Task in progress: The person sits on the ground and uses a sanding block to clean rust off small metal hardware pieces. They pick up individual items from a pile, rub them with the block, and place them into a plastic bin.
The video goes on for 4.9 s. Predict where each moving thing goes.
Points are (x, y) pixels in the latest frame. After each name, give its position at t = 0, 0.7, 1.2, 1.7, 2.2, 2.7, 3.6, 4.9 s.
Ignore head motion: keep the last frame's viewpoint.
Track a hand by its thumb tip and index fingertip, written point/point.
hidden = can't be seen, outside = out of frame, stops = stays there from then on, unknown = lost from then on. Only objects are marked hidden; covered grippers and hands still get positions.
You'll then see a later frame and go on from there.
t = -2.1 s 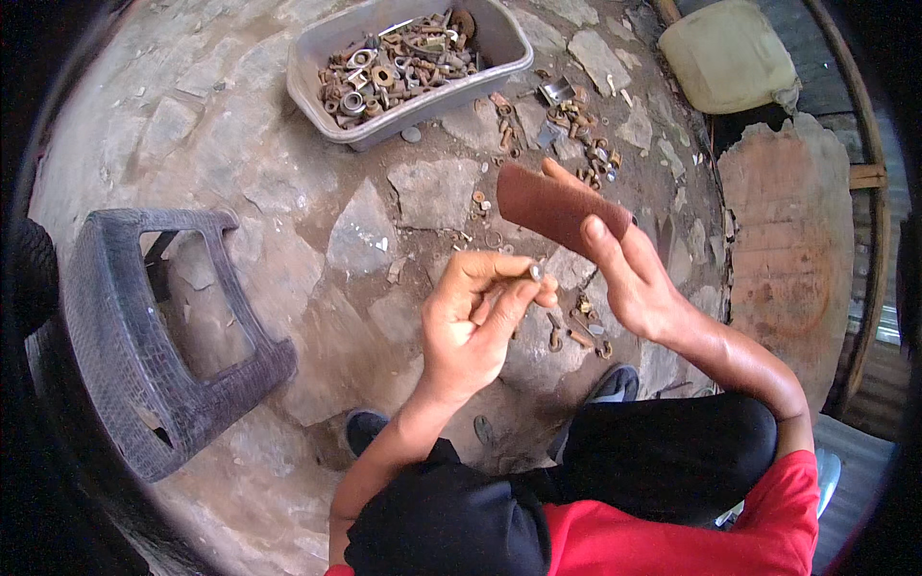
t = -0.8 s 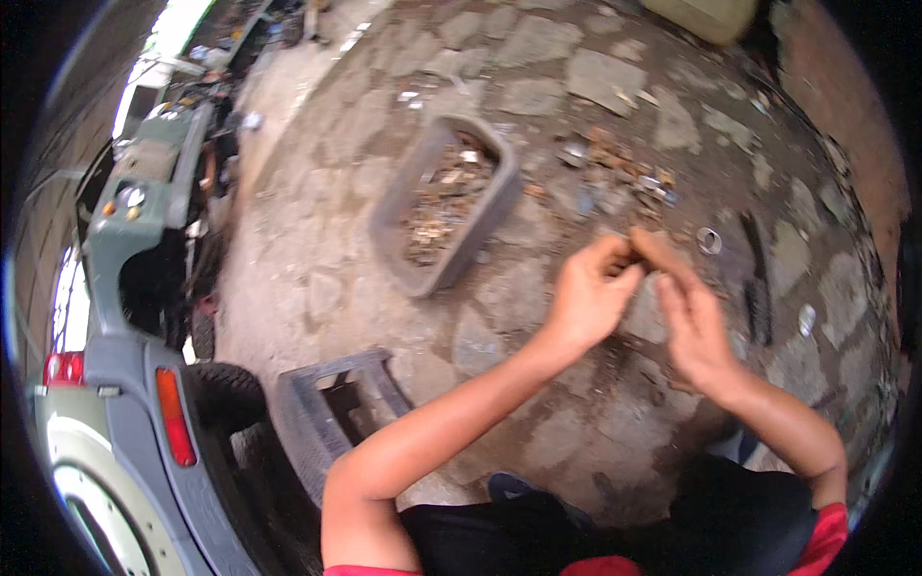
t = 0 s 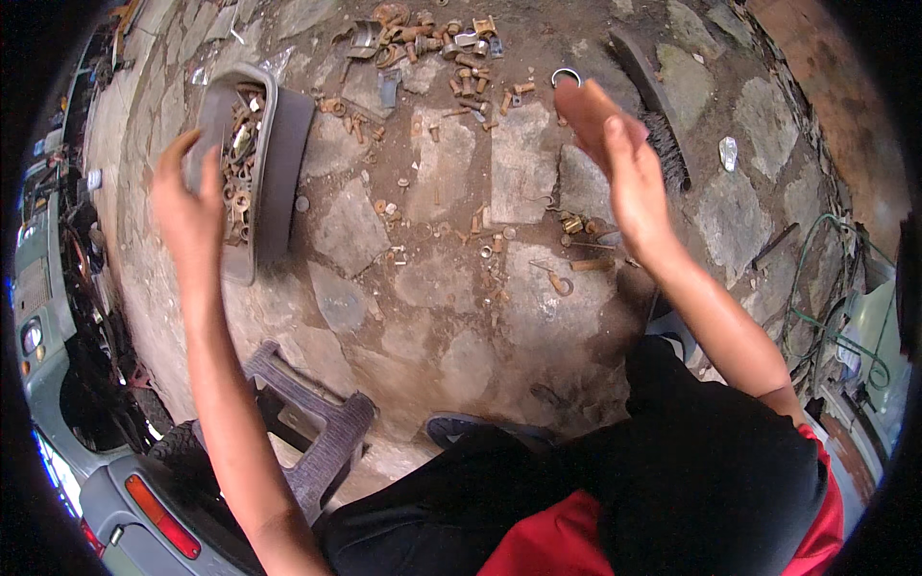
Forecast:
reddish-brown sandpaper: (588, 118) (599, 163) (549, 221) (530, 240) (535, 223) (524, 257) (565, 194) (586, 179)
small shiny hex bolt: hidden hidden (494, 246) (500, 215) (511, 218) (500, 260) (333, 177) hidden
left hand: (218, 147)/(206, 129) (478, 253)/(484, 240) (488, 257)/(488, 239) (497, 227)/(505, 209) (506, 225)/(507, 219) (508, 270)/(498, 252) (316, 193)/(321, 162) (537, 267)/(546, 245)
right hand: (614, 116)/(588, 88) (608, 170)/(586, 141) (565, 222)/(538, 190) (533, 270)/(507, 211) (523, 246)/(504, 204) (529, 226)/(501, 234) (591, 177)/(565, 168) (615, 168)/(592, 149)

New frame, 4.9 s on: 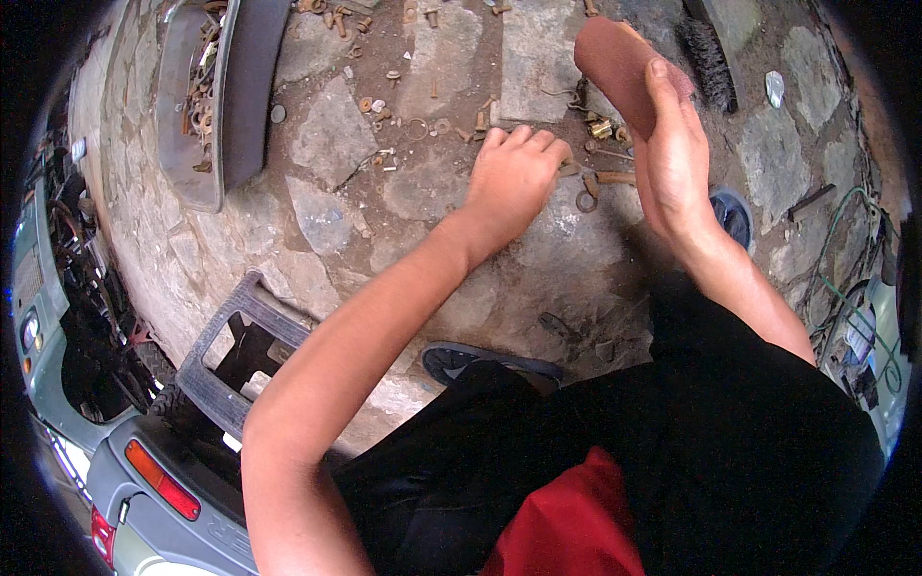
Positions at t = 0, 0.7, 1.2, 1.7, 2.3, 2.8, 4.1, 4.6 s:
reddish-brown sandpaper: (622, 72) (598, 73) (534, 101) (531, 105) (521, 98) (507, 83) (518, 72) (531, 62)
small rusty metal nut: (568, 163) (580, 151) (524, 136) (433, 105) (479, 88) (514, 136) (523, 110) (546, 107)
left hand: (555, 176)/(565, 152) (576, 166)/(569, 145) (540, 135)/(529, 121) (464, 98)/(449, 91) (484, 97)/(473, 79) (519, 132)/(509, 127) (522, 105)/(502, 104) (533, 110)/(517, 109)
right hand: (662, 62)/(628, 42) (646, 79)/(584, 37) (546, 117)/(517, 83) (559, 108)/(519, 85) (527, 130)/(497, 68) (527, 92)/(489, 70) (545, 80)/(504, 55) (561, 76)/(518, 61)

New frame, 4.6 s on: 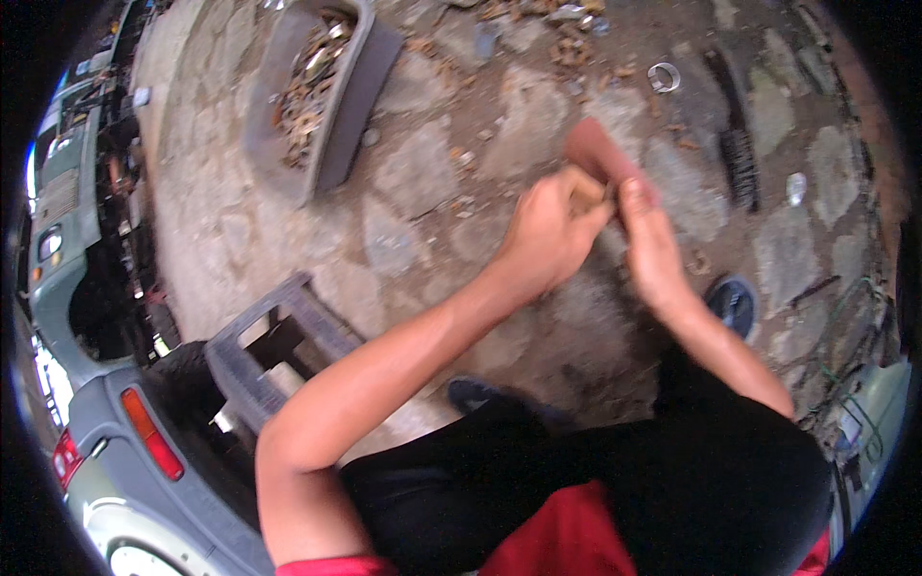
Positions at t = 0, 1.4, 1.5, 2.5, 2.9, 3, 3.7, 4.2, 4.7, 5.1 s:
reddish-brown sandpaper: (605, 158) (604, 187) (607, 188) (596, 175) (596, 165) (586, 166) (490, 34) (570, 149) (609, 203) (584, 245)
small rusty metal nut: (608, 194) (589, 171) (594, 172) (584, 167) (605, 190) (584, 185) (478, 54) hidden hidden hidden
left hand: (599, 196)/(585, 192) (595, 187)/(575, 169) (593, 182)/(572, 165) (589, 185)/(575, 171) (597, 195)/(579, 182) (601, 200)/(584, 187) (476, 60)/(472, 60) (296, 102)/(276, 96) (467, 107)/(472, 85) (469, 93)/(472, 82)
right hand: (626, 177)/(594, 152) (619, 179)/(582, 193) (623, 176)/(582, 175) (616, 174)/(580, 157) (619, 181)/(592, 169) (621, 179)/(594, 169) (514, 73)/(481, 31) (586, 158)/(562, 135) (627, 205)/(608, 194) (598, 250)/(581, 238)

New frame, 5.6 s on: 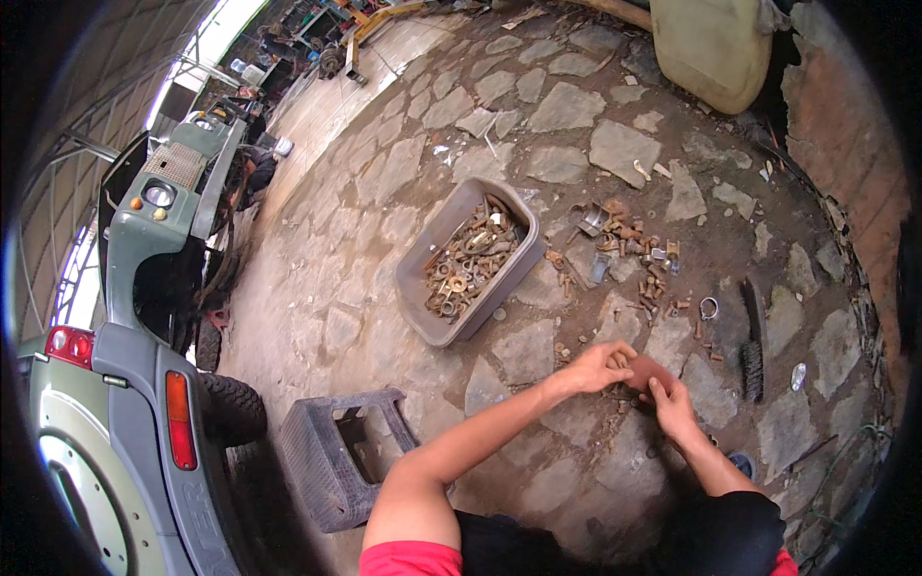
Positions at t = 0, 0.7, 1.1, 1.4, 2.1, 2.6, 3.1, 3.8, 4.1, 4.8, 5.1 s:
reddish-brown sandpaper: (647, 374) (641, 396) (647, 398) (646, 394) (653, 360) (643, 361) (645, 374) (645, 377) (676, 298) (564, 317) (571, 337)
small rusty fastener: (628, 361) (645, 368) (649, 370) (647, 366) (644, 348) (634, 372) (630, 373) (640, 312) (644, 280) (585, 324) (566, 337)
left hand: (630, 374)/(628, 357) (651, 373)/(644, 370) (654, 373)/(645, 375) (648, 368)/(642, 373) (645, 361)/(637, 354) (636, 377)/(631, 370) (632, 381)/(625, 375) (639, 359)/(629, 363) (641, 279)/(632, 281) (592, 306)/(581, 299) (584, 328)/(582, 327)
right hand: (650, 380)/(644, 370) (652, 383)/(652, 367) (650, 381)/(653, 373) (651, 375)/(652, 369) (660, 358)/(654, 337) (645, 371)/(643, 347) (646, 381)/(640, 357) (652, 377)/(636, 360) (697, 289)/(674, 275) (567, 321)/(554, 295) (580, 340)/(572, 326)

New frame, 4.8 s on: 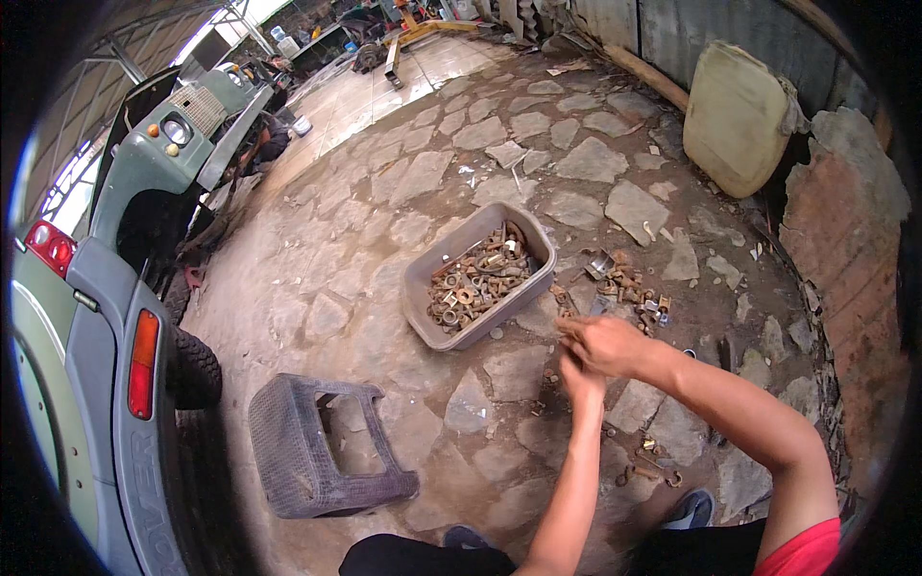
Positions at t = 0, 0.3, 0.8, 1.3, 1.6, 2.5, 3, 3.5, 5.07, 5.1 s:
reddish-brown sandpaper: (571, 340) (569, 361) (575, 362) (571, 366) (576, 366) (579, 361) (567, 360) (593, 326) (629, 427) (629, 427)
small rusty fastener: (582, 352) (560, 362) (563, 364) hidden hidden hidden hidden (516, 333) hidden hidden
left hand: (591, 337)/(580, 330) (579, 356)/(575, 356) (574, 356)/(576, 354) (592, 366)/(585, 358) (589, 366)/(580, 357) (589, 361)/(579, 350) (581, 359)/(572, 348) (522, 329)/(529, 337) (614, 317)/(613, 297) (613, 314)/(612, 295)
right hand: (573, 343)/(564, 319) (577, 365)/(570, 352) (570, 358)/(577, 357) (572, 370)/(582, 370) (574, 370)/(585, 370) (568, 354)/(579, 358) (563, 359)/(578, 362) (600, 336)/(606, 334) (635, 429)/(626, 425) (634, 428)/(625, 424)

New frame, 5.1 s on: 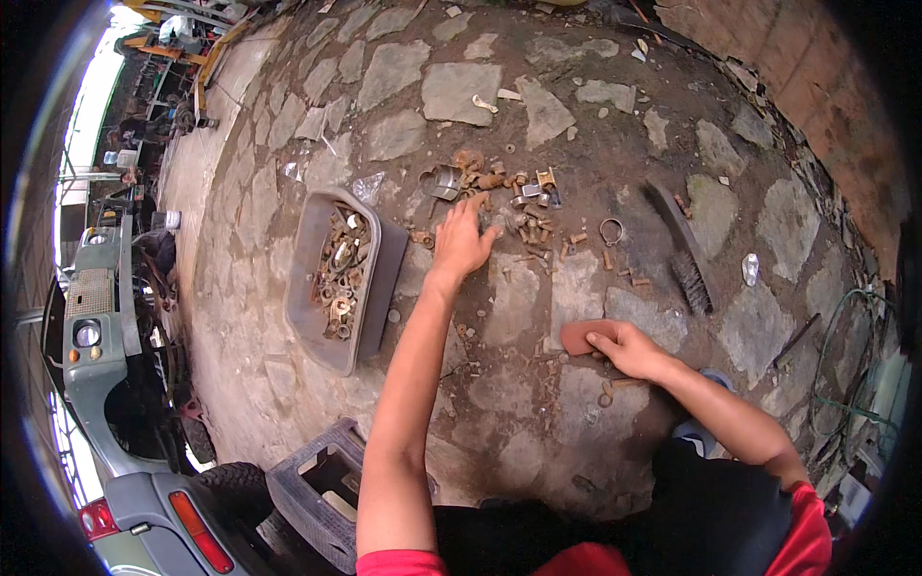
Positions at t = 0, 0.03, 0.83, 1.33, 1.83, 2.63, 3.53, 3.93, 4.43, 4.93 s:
reddish-brown sandpaper: (582, 337) (582, 337) (571, 292) (527, 317) (550, 327) (546, 350) (550, 353) (563, 354) (554, 355) (576, 380)
rusty bolt: hidden hidden (555, 299) (523, 334) (540, 343) (527, 342) (535, 326) (538, 330) (536, 329) (548, 362)
left hand: (497, 225)/(483, 203) (494, 222)/(481, 201) (554, 302)/(542, 289) (528, 334)/(519, 324) (539, 343)/(531, 328) (532, 351)/(527, 338) (533, 333)/(528, 325) (539, 334)/(532, 325) (540, 337)/(527, 329) (547, 373)/(535, 358)
right hand: (588, 339)/(579, 333) (586, 339)/(577, 333) (572, 309)/(561, 289) (535, 329)/(522, 312) (548, 322)/(528, 316) (542, 350)/(533, 343) (555, 341)/(545, 320) (556, 344)/(549, 333) (551, 345)/(551, 338) (565, 373)/(564, 374)

